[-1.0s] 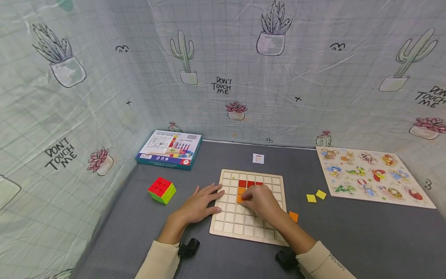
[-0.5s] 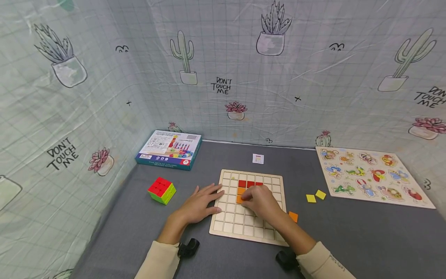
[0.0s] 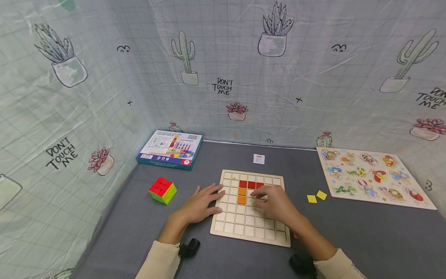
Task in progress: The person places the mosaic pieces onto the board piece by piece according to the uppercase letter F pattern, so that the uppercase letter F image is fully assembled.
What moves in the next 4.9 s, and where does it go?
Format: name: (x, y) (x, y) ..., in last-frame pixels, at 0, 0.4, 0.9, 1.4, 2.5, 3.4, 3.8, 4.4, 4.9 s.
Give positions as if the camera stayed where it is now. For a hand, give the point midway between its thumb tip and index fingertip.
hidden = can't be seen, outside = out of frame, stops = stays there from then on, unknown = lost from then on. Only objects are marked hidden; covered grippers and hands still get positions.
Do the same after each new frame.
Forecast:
orange square mosaic tile: (294, 218) (294, 218) (294, 217) (294, 218) (280, 207) (243, 208) stops
right hand: (251, 202) (284, 209) (289, 217) (290, 221) (277, 210) (240, 210) stops

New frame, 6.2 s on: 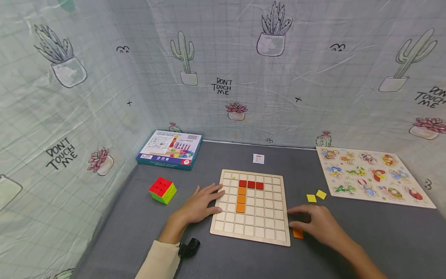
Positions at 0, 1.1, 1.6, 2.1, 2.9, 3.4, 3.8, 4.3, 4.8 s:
orange square mosaic tile: (298, 233) (299, 231) (301, 229) (281, 214) (243, 217) (239, 217) stops
right hand: (286, 220) (295, 234) (293, 233) (278, 215) (240, 220) stops

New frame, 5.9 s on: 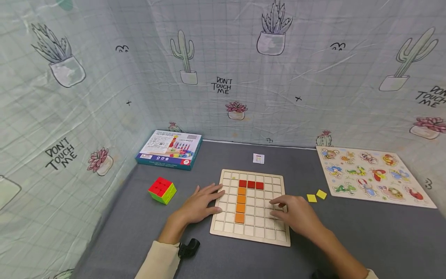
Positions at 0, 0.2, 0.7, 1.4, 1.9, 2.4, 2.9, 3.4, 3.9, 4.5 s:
yellow square mosaic tile: (311, 198) (311, 198) (311, 198) (312, 199) (306, 198) (286, 197) (261, 199) (252, 200) stops
right hand: (269, 209) (283, 207) (307, 200) (310, 201) (304, 200) (286, 200) (260, 201) (251, 203) stops

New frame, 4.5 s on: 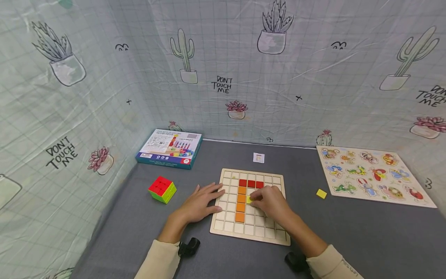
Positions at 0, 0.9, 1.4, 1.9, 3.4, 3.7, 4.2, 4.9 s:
yellow square mosaic tile: (321, 194) (321, 194) (321, 194) (322, 194) (285, 199) (270, 200) (262, 201) (259, 200)
right hand: (249, 203) (260, 202) (302, 202) (318, 197) (283, 202) (269, 202) (260, 202) (258, 203)

